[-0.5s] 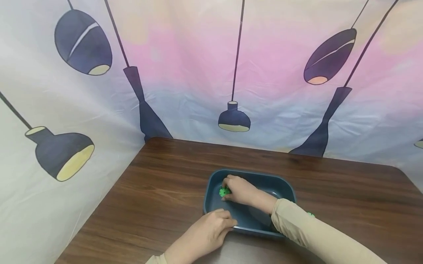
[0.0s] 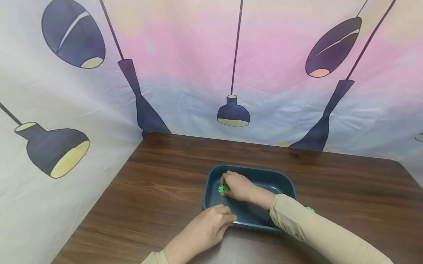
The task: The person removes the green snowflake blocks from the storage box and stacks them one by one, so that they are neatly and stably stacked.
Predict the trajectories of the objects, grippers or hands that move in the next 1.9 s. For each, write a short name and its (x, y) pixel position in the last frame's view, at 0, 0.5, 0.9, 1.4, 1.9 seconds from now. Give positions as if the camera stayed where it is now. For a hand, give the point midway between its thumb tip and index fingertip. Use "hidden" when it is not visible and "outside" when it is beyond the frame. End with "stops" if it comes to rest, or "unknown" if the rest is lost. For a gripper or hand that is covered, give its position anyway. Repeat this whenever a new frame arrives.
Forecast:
green snowflake block: (223, 189) (224, 189) (223, 190) (225, 187) (242, 174)
right hand: (216, 191) (215, 190) (215, 191) (215, 190) (235, 177)

